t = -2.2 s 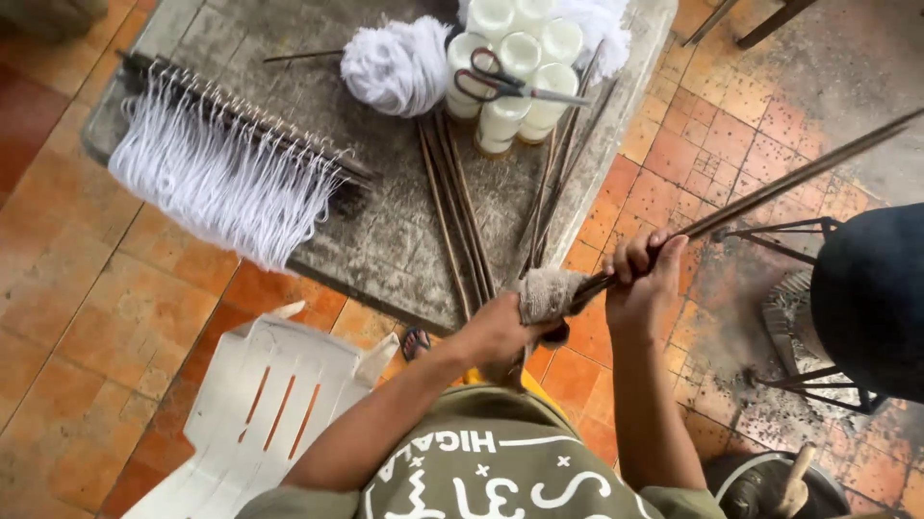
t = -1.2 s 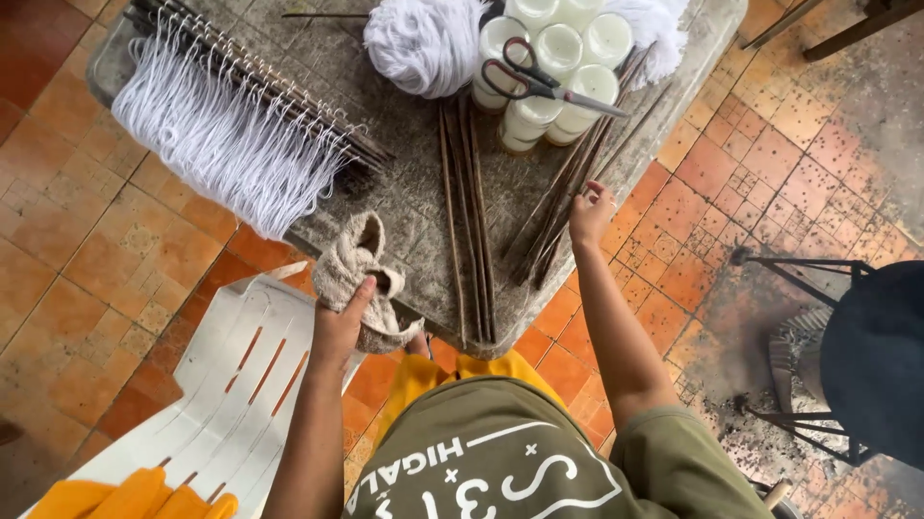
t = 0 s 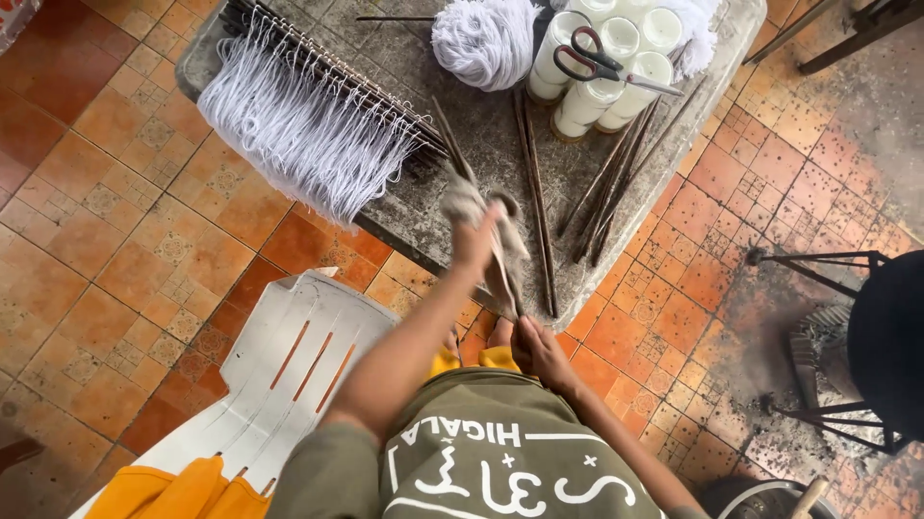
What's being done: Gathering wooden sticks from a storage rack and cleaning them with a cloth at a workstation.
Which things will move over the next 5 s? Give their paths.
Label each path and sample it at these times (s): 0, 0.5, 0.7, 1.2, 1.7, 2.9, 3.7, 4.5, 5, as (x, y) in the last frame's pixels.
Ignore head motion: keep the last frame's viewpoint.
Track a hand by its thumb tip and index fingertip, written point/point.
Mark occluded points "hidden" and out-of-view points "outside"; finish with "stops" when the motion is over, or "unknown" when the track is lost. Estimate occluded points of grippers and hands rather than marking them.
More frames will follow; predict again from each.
beige cleaning cloth: (482, 223) (488, 168) (535, 228) (604, 277) (513, 230) (493, 263) (497, 204) (546, 283) (594, 227)
small bunch of wooden sticks: (479, 209) (504, 198) (536, 163) (785, 218) (709, 156) hidden hidden hidden hidden
small bunch of wooden sticks: (537, 202) (537, 202) (537, 202) (537, 202) (537, 202) (498, 193) (480, 155) (683, 239) (707, 181)
left hand: (514, 195)/(494, 208) (515, 144)/(477, 142) (571, 232)/(551, 231) (600, 309)/(575, 310) (537, 255)/(507, 260) (520, 262)/(505, 281) (504, 183)/(475, 167) (566, 317)/(536, 329) (604, 268)/(572, 278)
right hand: (525, 319)/(517, 334) (549, 314)/(539, 334) (553, 278)/(543, 294) (753, 239)/(729, 236) (695, 164)/(684, 169) (519, 290)/(518, 290) (533, 311)/(525, 332) (727, 227)/(700, 228) (739, 173)/(716, 173)

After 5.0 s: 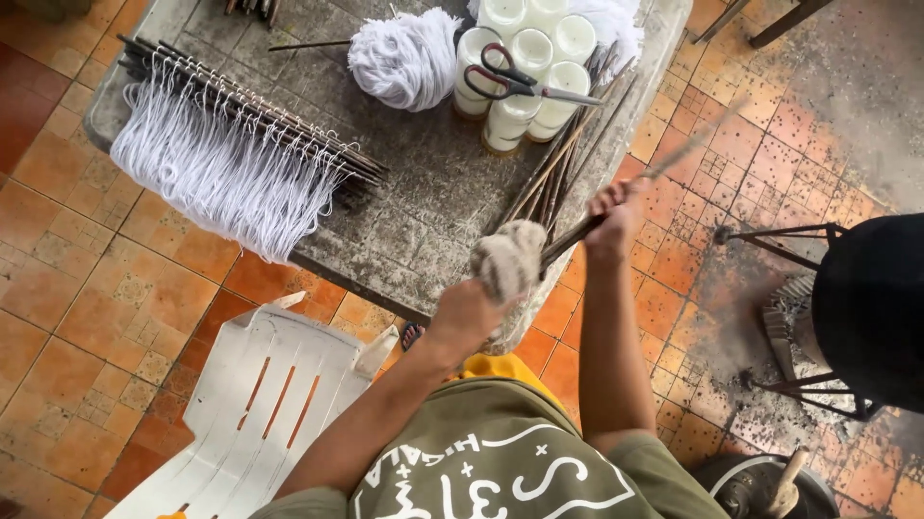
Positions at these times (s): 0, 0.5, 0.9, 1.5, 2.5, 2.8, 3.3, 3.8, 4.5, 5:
beige cleaning cloth: (510, 259) (449, 264) (424, 277) (387, 200) (515, 261) (515, 261) (515, 261) (515, 261) (515, 261) (522, 255)
large bundle of wooden sticks: (556, 170) (556, 170) (563, 160) (609, 245) (422, 236) (434, 239) (431, 238) (428, 243) (437, 235) (448, 232)
small bunch of wooden sticks: (628, 195) (581, 167) hidden hidden hidden hidden hidden hidden hidden hidden
left hand: (519, 304)/(492, 314) (457, 291)/(433, 311) (433, 295)/(415, 310) (422, 229)/(404, 238) (430, 227)/(431, 237) (413, 251)/(409, 249) (422, 254)/(413, 256) (426, 257)/(413, 261) (450, 245)/(433, 243) (440, 259)/(407, 238)
right hand: (656, 185)/(634, 187) (573, 149)/(596, 159) (528, 196)/(576, 181) (583, 291)/(597, 285) (415, 279)/(419, 264) (433, 277)/(439, 274) (433, 279)/(440, 276) (437, 276)/(431, 283) (425, 291)/(434, 279) (475, 292)/(492, 261)

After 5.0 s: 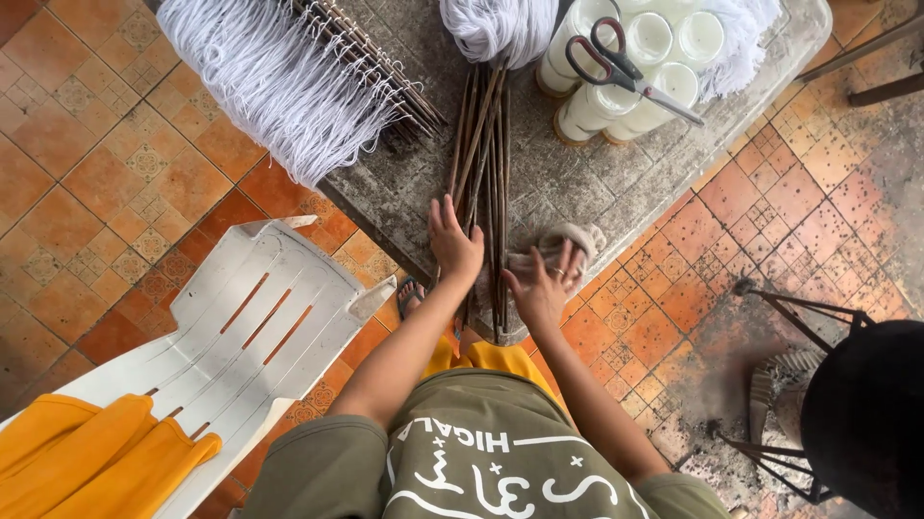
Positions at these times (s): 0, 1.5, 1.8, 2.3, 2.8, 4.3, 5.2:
beige cleaning cloth: (564, 252) (328, 353) (329, 359) (655, 203) (622, 166) stops
large bundle of wooden sticks: (482, 187) (482, 187) (482, 187) (482, 187) (491, 190) (541, 189) (505, 184)
left hand: (476, 229)/(449, 197) (357, 350)/(371, 332) (323, 369)/(325, 346) (358, 310)/(365, 298) (429, 256)/(437, 248) (511, 148)/(518, 113) (468, 164)/(508, 128)
right hand: (503, 274)/(530, 248) (344, 383)/(345, 339) (329, 382)/(343, 335) (601, 209)/(652, 207) (456, 256)/(520, 224) (456, 192)/(467, 190) (514, 267)/(554, 277)

